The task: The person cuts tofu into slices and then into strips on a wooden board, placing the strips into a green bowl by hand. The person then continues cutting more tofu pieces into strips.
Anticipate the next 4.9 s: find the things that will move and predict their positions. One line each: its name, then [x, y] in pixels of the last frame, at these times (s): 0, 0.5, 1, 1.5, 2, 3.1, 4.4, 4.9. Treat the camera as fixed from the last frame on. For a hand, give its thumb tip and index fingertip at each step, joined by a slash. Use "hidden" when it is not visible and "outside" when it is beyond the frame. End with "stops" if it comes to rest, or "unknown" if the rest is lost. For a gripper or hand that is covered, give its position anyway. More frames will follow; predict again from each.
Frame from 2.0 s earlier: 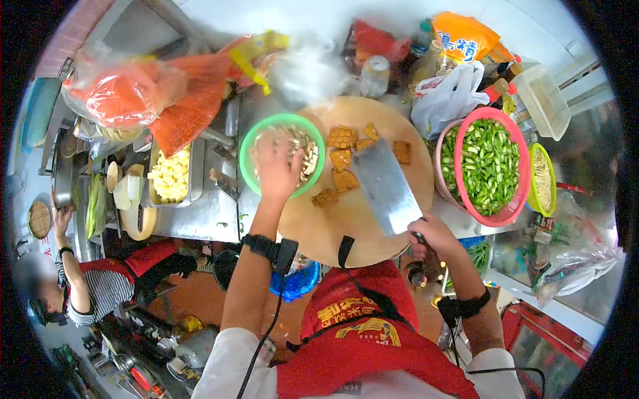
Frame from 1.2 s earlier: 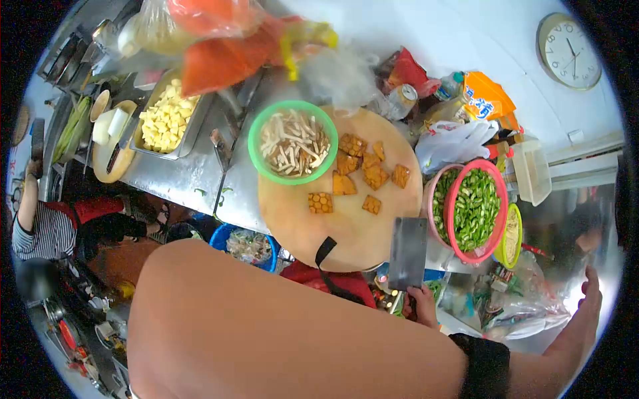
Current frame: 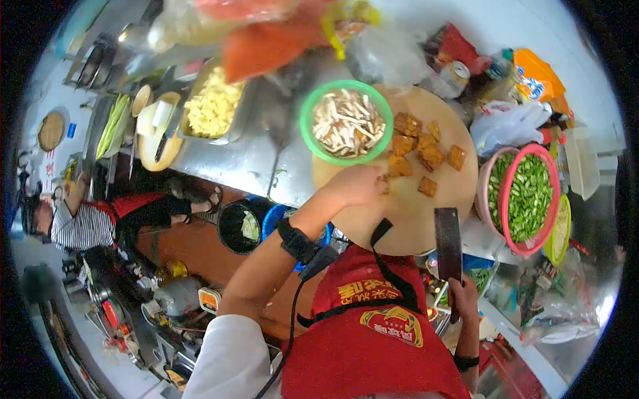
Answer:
steel cleaver: [448, 245] [445, 254] [440, 253] [441, 255] [427, 243] [361, 263] [408, 209] [404, 209]
brown patterned tofu piece: [380, 185] [376, 186] [411, 171] [429, 161] [349, 200] [273, 222] [378, 195] [376, 196]
left hand: [380, 189]/[375, 184] [379, 188]/[374, 173] [414, 170]/[410, 164] [427, 168]/[440, 145] [360, 202]/[359, 196] [276, 221]/[275, 215] [374, 208]/[378, 186] [374, 211]/[374, 192]
right hand: [450, 278]/[450, 285] [443, 292]/[449, 279] [440, 289]/[446, 277] [440, 291]/[446, 281] [432, 280]/[438, 264] [396, 283]/[388, 270] [417, 245]/[419, 236] [416, 245]/[418, 233]

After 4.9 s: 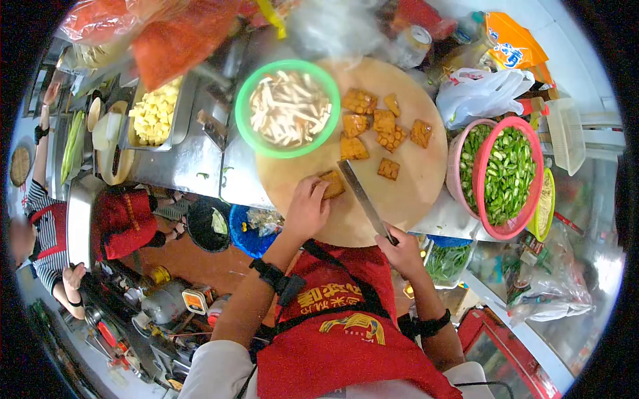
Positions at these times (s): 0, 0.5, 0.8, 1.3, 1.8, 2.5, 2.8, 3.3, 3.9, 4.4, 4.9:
steel cleaver: [362, 199] [359, 199] [355, 200] [356, 205] [356, 204] [342, 190] [346, 202] [339, 190] [348, 204] [343, 208] [335, 199]
brown patterned tofu piece: [332, 185] [331, 185] [330, 184] [331, 182] [331, 182] [327, 181] [327, 182] [325, 183] [324, 182] [319, 183] [318, 184]
left hand: [328, 203]/[326, 183] [329, 203]/[326, 184] [329, 197]/[326, 186] [335, 195]/[332, 185] [332, 195]/[330, 187] [331, 196]/[328, 189] [333, 197]/[329, 189] [331, 198]/[328, 191] [329, 200]/[327, 193] stops
right hand: [379, 238]/[381, 223] [376, 238]/[377, 221] [371, 236]/[371, 221] [377, 242]/[375, 233] [381, 237]/[377, 237] [362, 223]/[360, 215] [369, 238]/[366, 227] [359, 223]/[359, 215] [371, 234]/[368, 226] [367, 240]/[364, 232] [358, 228]/[354, 221]

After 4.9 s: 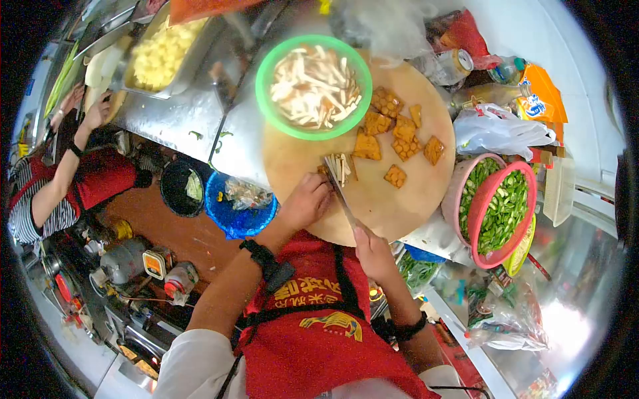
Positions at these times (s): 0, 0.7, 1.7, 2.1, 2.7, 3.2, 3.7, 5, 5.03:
steel cleaver: [340, 194] [341, 203] [342, 207] [349, 205] [341, 204] [335, 200] [353, 218] [341, 202] [341, 202]
right hand: [359, 230]/[354, 221] [357, 244]/[356, 232] [365, 249]/[359, 244] [370, 247]/[364, 237] [362, 246]/[356, 238] [354, 240]/[352, 224] [374, 256]/[368, 248] [360, 240]/[358, 225] [359, 238]/[357, 223]

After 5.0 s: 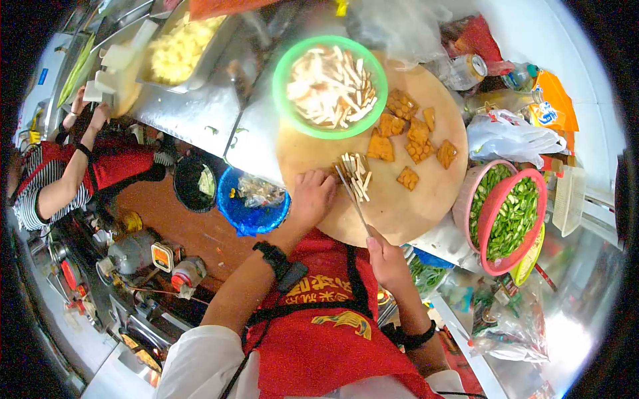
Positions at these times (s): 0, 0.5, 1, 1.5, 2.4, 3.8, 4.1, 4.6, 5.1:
steel cleaver: [353, 201] [354, 204] [362, 208] [375, 230] [368, 202] [411, 240] [404, 241] [393, 218] [385, 209]
brown square tofu piece: [402, 104] [402, 104] [402, 104] [402, 104] [402, 104] [402, 109] [386, 133] [355, 177] [352, 181]
left hand: [334, 188]/[331, 182] [335, 189]/[333, 181] [316, 180]/[313, 172] [370, 189]/[372, 160] [369, 184]/[361, 158] [406, 117]/[420, 98] [405, 124]/[414, 106] [353, 191]/[357, 170] [347, 196]/[354, 173]
right hand: [369, 238]/[368, 223] [374, 241]/[371, 231] [383, 253]/[385, 236] [391, 274]/[395, 258] [361, 247]/[362, 251] [405, 284]/[403, 285] [398, 283]/[393, 285] [397, 264]/[394, 251] [391, 257]/[388, 241]

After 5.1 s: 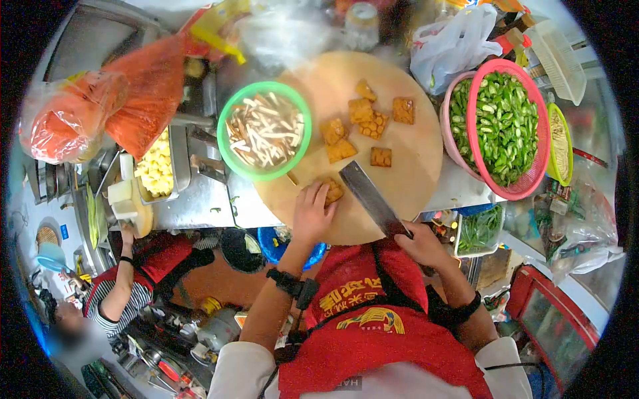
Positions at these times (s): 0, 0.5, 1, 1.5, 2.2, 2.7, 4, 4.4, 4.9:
steel cleaver: [370, 199] [364, 193] [356, 193] [349, 196] [356, 205] [346, 198] [345, 200] [341, 201] [348, 210]
left hand: [334, 205]/[325, 184] [340, 205]/[330, 187] [338, 198]/[334, 193] [339, 200]/[335, 192] [338, 198]/[333, 195] [336, 199]/[332, 195] [336, 207]/[331, 201] stops
right hand: [399, 238]/[391, 224] [396, 233]/[390, 217] [380, 225]/[380, 214] [373, 227]/[372, 210] [382, 239]/[383, 224] [371, 229]/[371, 216] [372, 229]/[371, 217] [368, 230]/[368, 219] [377, 242]/[375, 229]

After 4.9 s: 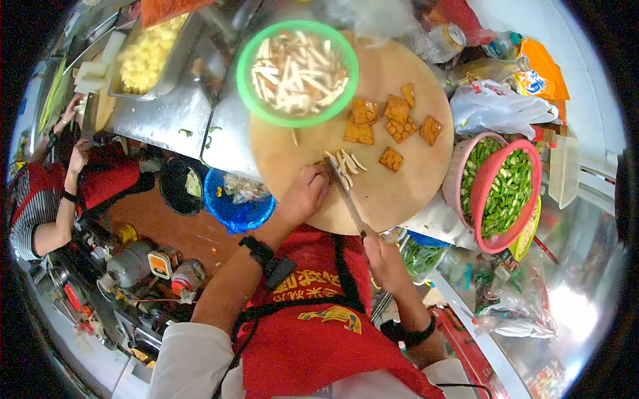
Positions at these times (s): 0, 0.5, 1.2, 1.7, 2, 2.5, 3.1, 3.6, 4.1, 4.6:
steel cleaver: [345, 196] [346, 198] [345, 198] [344, 195] [336, 199] [351, 201] [371, 239] [382, 206] [355, 193] [357, 103]
bunch of tofu strips: [346, 167] [346, 167] [346, 167] [346, 167] [346, 167] [346, 167] [351, 179] [349, 180] [347, 176] [317, 94]
left hand: [326, 189]/[325, 180] [320, 189]/[322, 177] [321, 187]/[322, 177] [318, 189]/[318, 180] [318, 188]/[318, 180] [306, 180]/[299, 170] [354, 188]/[362, 163] [346, 192]/[341, 159] [357, 177]/[351, 157] [318, 56]/[315, 42]
right hand: [366, 241]/[363, 225] [368, 240]/[365, 226] [365, 241]/[361, 227] [366, 241]/[362, 228] [354, 241]/[353, 228] [375, 242]/[376, 226] [396, 280]/[397, 266] [391, 249]/[386, 250] [349, 239]/[351, 241] [354, 167]/[354, 173]

